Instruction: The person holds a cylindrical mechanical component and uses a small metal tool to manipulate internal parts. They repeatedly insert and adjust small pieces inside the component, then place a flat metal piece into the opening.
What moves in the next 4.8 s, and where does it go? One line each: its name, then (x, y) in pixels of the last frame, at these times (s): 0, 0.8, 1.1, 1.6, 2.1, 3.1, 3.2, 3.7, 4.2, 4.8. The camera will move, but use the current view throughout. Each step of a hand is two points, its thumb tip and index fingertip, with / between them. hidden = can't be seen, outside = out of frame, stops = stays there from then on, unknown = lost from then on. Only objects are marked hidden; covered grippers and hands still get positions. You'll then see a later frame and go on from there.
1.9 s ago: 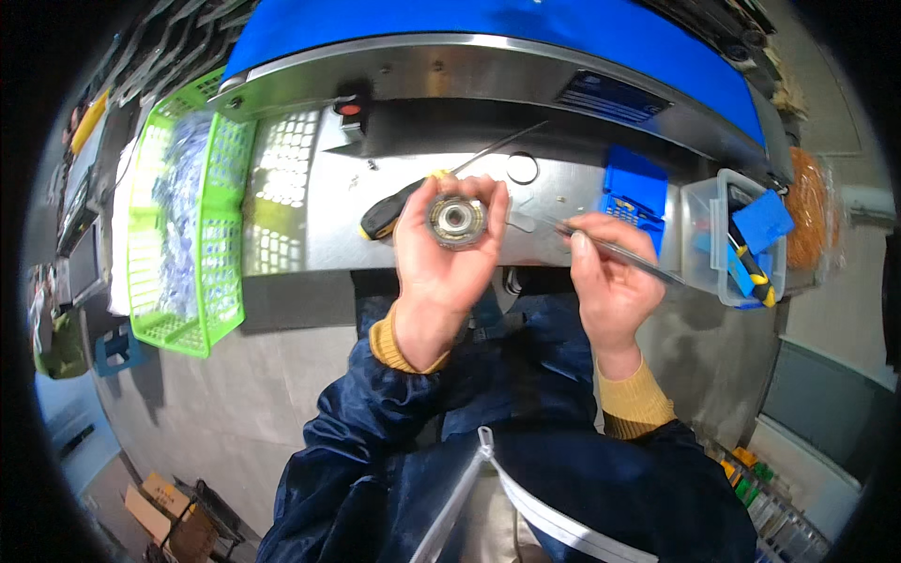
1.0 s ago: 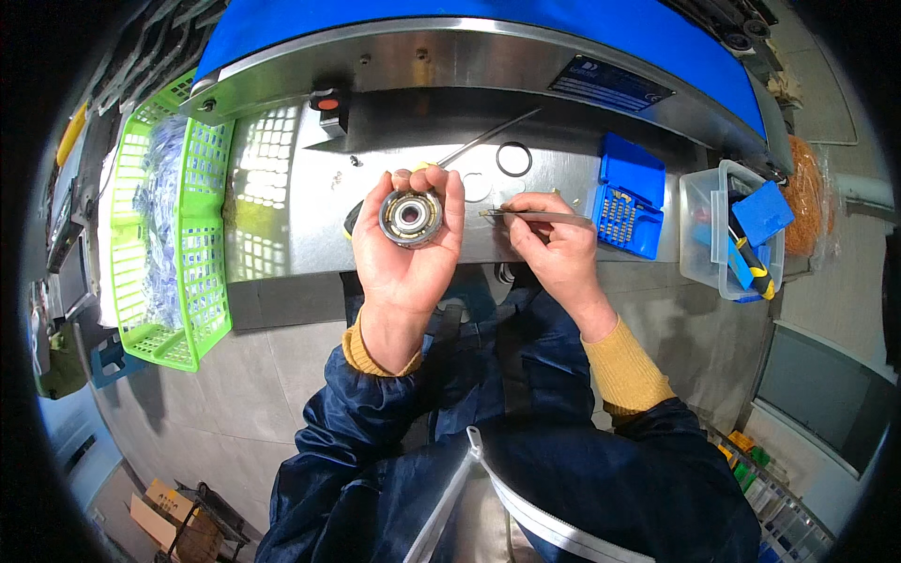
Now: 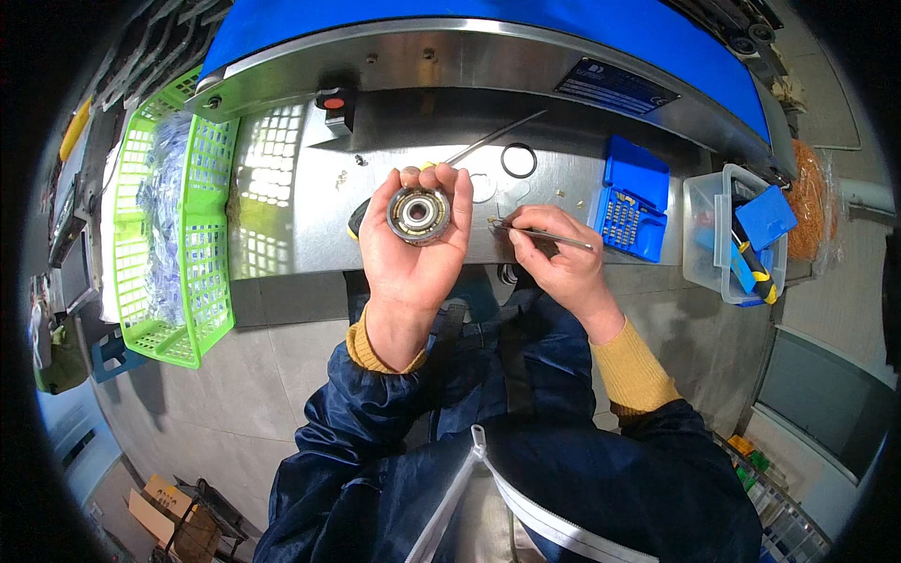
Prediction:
round metal cylindrical component: (418, 213) (421, 213) (422, 215) (423, 215) (421, 215) (420, 215) (420, 215) (417, 214) (397, 217) (400, 217)
metal tweezers: (546, 236) (538, 260) (574, 223) (567, 220) (563, 228) (562, 237) (564, 231) (546, 217) (501, 231) (508, 235)
tiny brass piece: (494, 222) (509, 210) (509, 210) (509, 210) (507, 211) (488, 234) (488, 234) (488, 234) hidden hidden
left hand: (391, 172)/(398, 185) (394, 172)/(402, 185) (395, 173)/(403, 186) (395, 172)/(406, 186) (394, 173)/(404, 186) (395, 175)/(402, 186) (395, 175)/(403, 186) (391, 172)/(399, 184) (369, 178)/(375, 189) (368, 177)/(377, 191)
right hand: (517, 235)/(518, 223) (525, 246)/(524, 233) (547, 224)/(550, 210) (539, 221)/(540, 210) (535, 227)/(535, 213) (529, 242)/(529, 227) (532, 236)/(531, 220) (534, 239)/(524, 232) (507, 237)/(503, 229) (506, 239)/(509, 225)

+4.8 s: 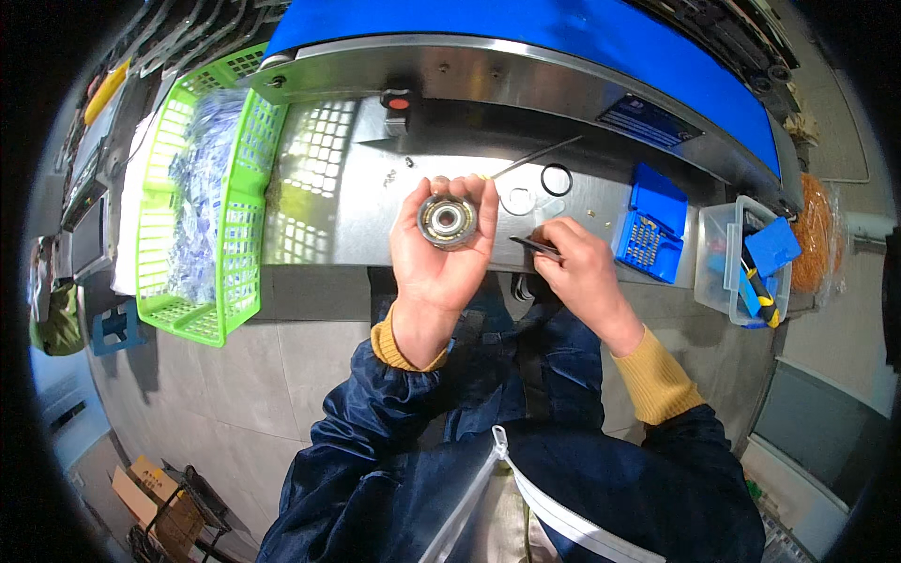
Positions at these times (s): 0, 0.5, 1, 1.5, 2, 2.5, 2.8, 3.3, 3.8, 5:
round metal cylindrical component: (446, 220) (470, 214) (478, 217) (483, 220) (477, 218) (481, 219) (485, 221) (485, 223) (483, 222) hidden
metal tweezers: (541, 248) (553, 250) (537, 245) (535, 244) (627, 254) (596, 265) (581, 243) (577, 242) (575, 244) (566, 251)
left hand: (419, 179)/(428, 193) (447, 176)/(459, 187) (453, 175)/(469, 192) (459, 177)/(475, 193) (458, 175)/(466, 188) (461, 177)/(471, 188) (463, 178)/(476, 189) (464, 178)/(473, 189) (457, 179)/(468, 192) unknown
right hand: (538, 251)/(543, 238) (504, 258)/(512, 242) (501, 253)/(518, 225) (507, 252)/(526, 227) (631, 243)/(588, 244) (562, 270)/(561, 248) (567, 237)/(555, 230) (562, 237)/(553, 229) (560, 239)/(551, 228) (542, 251)/(534, 234)

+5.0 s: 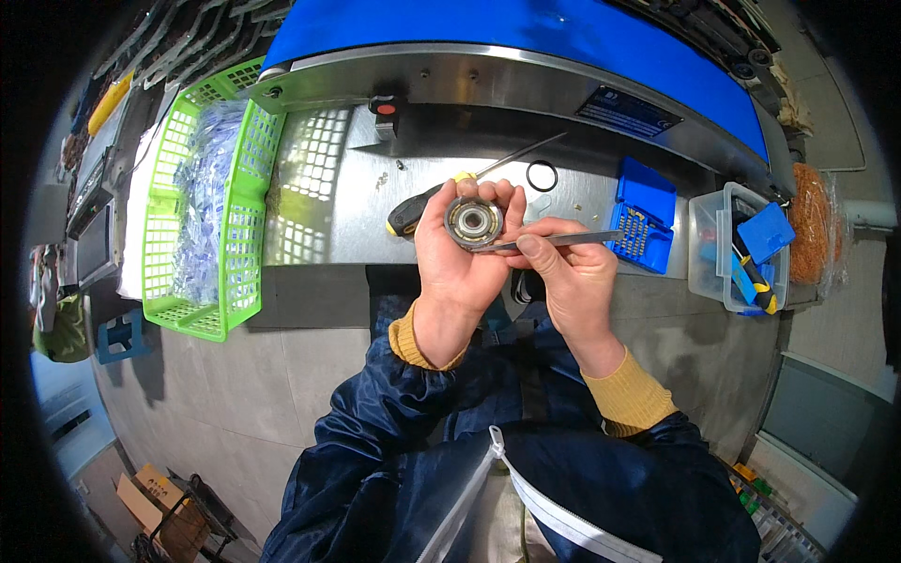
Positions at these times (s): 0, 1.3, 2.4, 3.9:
round metal cylindrical component: hidden (453, 260) (487, 266) (494, 266)
metal tweezers: (549, 241) (580, 177) (552, 252) (556, 292)
black ring: (542, 176) (543, 175) (474, 268) (488, 266)
right hand: (525, 241)/(518, 226) (559, 178)/(558, 172) (510, 272)/(503, 258) (509, 279)/(511, 260)

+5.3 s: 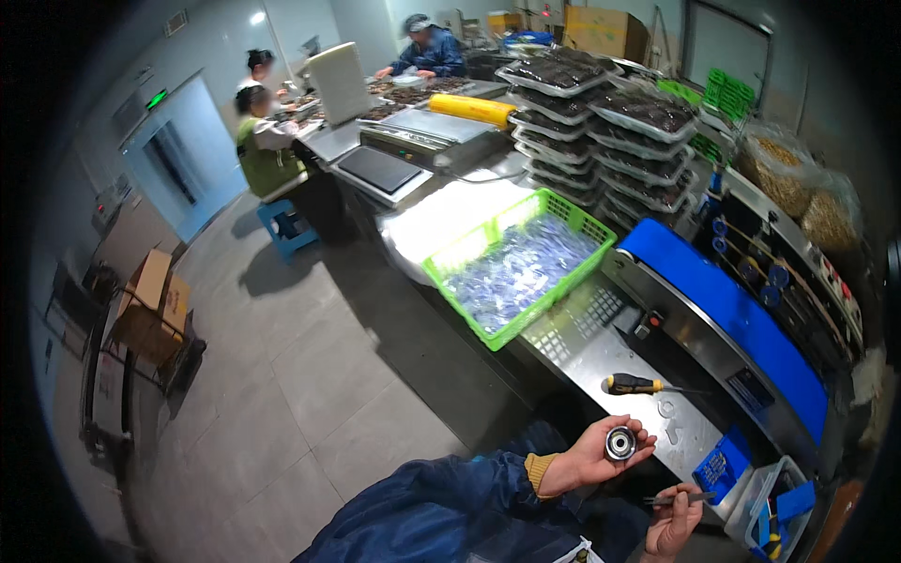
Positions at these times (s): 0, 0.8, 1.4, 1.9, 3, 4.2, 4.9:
round metal cylindrical component: (619, 443) (613, 469) (597, 446) (598, 436) (593, 457) (603, 443) (613, 459)
metal tweezers: (679, 498) (680, 519) (698, 488) (631, 466) (698, 425) hidden hidden
round metal washer plate: (667, 408) (667, 408) (667, 408) (667, 408) (667, 408) (669, 404) (615, 451)
left hand: (627, 416)/(634, 427) (626, 442)/(629, 452) (606, 418)/(612, 428) (605, 410)/(610, 419) (604, 431)/(604, 443) (610, 416)/(616, 426) (621, 429)/(636, 438)
right hand: (680, 493)/(678, 481) (687, 508)/(671, 504) (593, 511)/(589, 518) (587, 493)/(581, 497) (701, 437)/(706, 427) (666, 413)/(684, 390) (619, 469)/(627, 441)

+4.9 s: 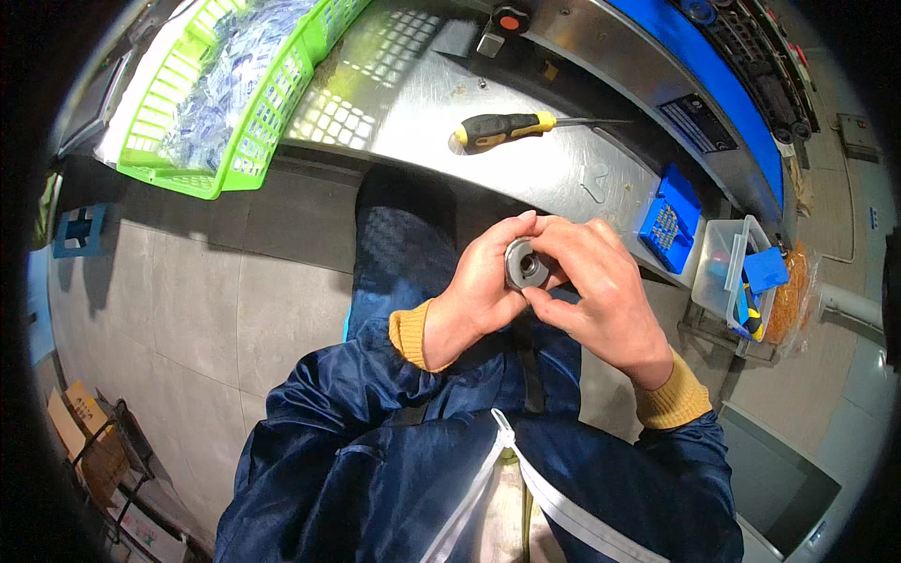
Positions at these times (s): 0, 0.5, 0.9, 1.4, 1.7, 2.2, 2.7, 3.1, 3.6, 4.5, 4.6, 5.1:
left hand: (520, 213)/(550, 223) (527, 216)/(558, 228) (532, 215)/(566, 227) (535, 216)/(565, 229) (531, 218)/(557, 231) (534, 217)/(572, 231) (533, 217)/(571, 230) (537, 217)/(572, 231) (538, 217)/(577, 231) (538, 217)/(577, 229) (538, 215)/(578, 228) (542, 220)/(581, 235)
right hand: (545, 287)/(542, 245) (547, 296)/(545, 251) (550, 297)/(543, 258) (549, 296)/(544, 253) (546, 293)/(547, 248) (542, 289)/(556, 253) (547, 292)/(559, 252) (547, 295)/(547, 252) (545, 290)/(556, 244) (544, 291)/(557, 248) (543, 290)/(556, 246) (552, 298)/(545, 258)

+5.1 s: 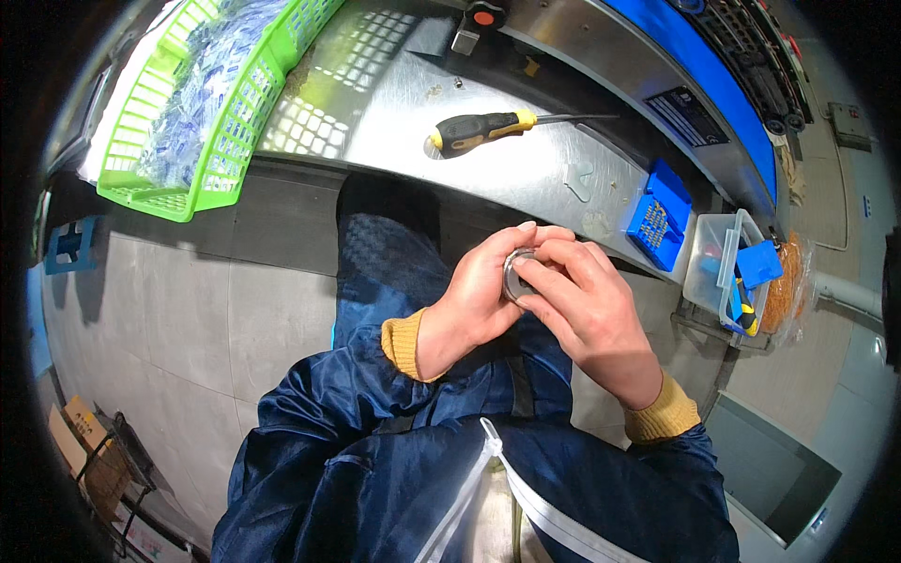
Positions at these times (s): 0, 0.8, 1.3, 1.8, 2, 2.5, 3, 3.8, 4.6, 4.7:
round metal cylindrical component: (524, 274) (521, 272) (516, 270) (497, 262) (497, 256) (503, 257) (500, 251) (495, 248) (520, 265) (522, 265)
round metal washer plate: (525, 274) (522, 272) (517, 270) (497, 262) (497, 256) (503, 257) (500, 251) (495, 248) (520, 265) (522, 265)
flat angled metal piece: (579, 182) (579, 182) (579, 182) (579, 182) (582, 176) (581, 176) (563, 179) (692, 160) (537, 262) (537, 260)
left hand: (524, 223)/(565, 237) (518, 217)/(560, 232) (514, 215)/(556, 229) (493, 209)/(531, 219) (493, 206)/(531, 215) (497, 206)/(536, 214) (494, 201)/(531, 207) (492, 199)/(525, 203) (513, 214)/(551, 225) (514, 213)/(552, 225)
right hand: (536, 304)/(526, 264) (562, 275)/(563, 239) (583, 263)/(584, 247) (597, 154)/(600, 134) (588, 187)/(597, 157) (580, 191)/(599, 170) (569, 194)/(581, 178) (669, 188)/(678, 139) (551, 280)/(536, 233) (552, 279)/(537, 232)

